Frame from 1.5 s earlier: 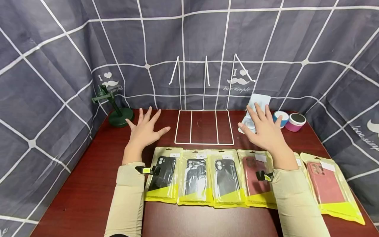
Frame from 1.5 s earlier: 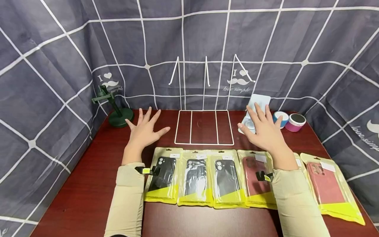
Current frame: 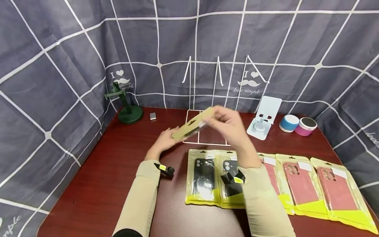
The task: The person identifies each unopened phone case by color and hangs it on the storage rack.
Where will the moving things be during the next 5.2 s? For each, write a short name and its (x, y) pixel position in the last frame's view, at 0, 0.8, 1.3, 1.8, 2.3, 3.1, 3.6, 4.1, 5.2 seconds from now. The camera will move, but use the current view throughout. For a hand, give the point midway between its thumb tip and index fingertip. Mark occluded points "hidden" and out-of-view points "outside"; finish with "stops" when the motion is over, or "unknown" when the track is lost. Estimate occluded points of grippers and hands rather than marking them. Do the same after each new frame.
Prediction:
black phone case in yellow pouch: (193, 124) (223, 97) (217, 93) (220, 89) stops
black phone case in yellow pouch: (203, 178) (203, 178) (203, 178) (203, 178) (203, 178) (202, 179) (202, 175) (202, 169) (218, 130)
right hand: (206, 118) (231, 76) (233, 79) (213, 149) (212, 156) (213, 157) (212, 150) (213, 143) (235, 107)

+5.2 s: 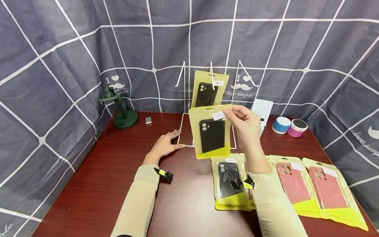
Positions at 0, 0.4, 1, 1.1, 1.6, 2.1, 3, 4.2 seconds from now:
black phone case in yellow pouch: (211, 132) (213, 118) (211, 109) (212, 108) (208, 103) (209, 101) (215, 98) (215, 98)
right hand: (227, 110) (231, 97) (229, 90) (228, 90) (220, 95) (219, 99) (232, 103) (235, 161)

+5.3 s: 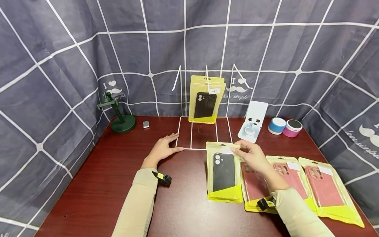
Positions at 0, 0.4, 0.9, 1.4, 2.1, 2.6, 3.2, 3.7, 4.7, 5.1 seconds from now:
black phone case in yellow pouch: (224, 172) (223, 161) (222, 140) (212, 124) (207, 116) (207, 112) stops
right hand: (234, 149) (237, 142) (237, 124) (229, 105) (221, 97) (222, 96) (223, 96) (229, 102) (259, 161) (262, 163)

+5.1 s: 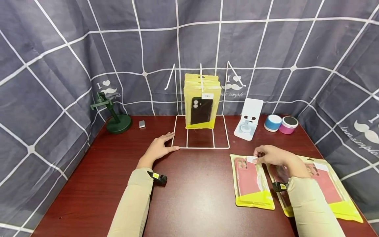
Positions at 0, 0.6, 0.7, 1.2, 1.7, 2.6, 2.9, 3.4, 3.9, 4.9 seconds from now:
pink phone case in yellow pouch: (250, 180) (245, 164) (244, 158) (250, 132) (245, 111) (240, 109) (235, 106) (230, 96) stops
pink phone case in yellow pouch: (281, 182) (281, 182) (281, 182) (281, 182) (281, 182) (281, 182) (281, 182) (281, 182) (281, 182) (274, 187)
right hand: (258, 161) (256, 138) (256, 133) (264, 110) (262, 87) (262, 84) (256, 81) (252, 78) (264, 104) (273, 173)

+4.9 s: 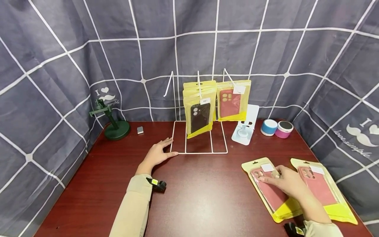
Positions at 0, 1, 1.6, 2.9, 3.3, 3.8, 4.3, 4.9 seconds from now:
pink phone case in yellow pouch: (271, 189) (268, 176) (267, 162) (239, 122) (238, 120) (233, 108) stops
right hand: (271, 176) (275, 164) (276, 150) (252, 109) (249, 107) (242, 103) (254, 110) (311, 164)

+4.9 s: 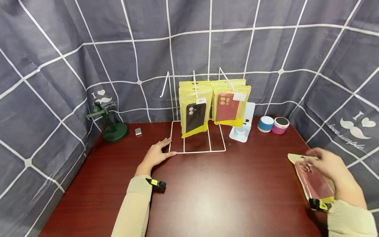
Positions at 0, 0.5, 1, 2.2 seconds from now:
pink phone case in yellow pouch: (314, 182) (288, 179) (270, 163) hidden
right hand: (307, 158) (293, 166) (277, 158) unknown

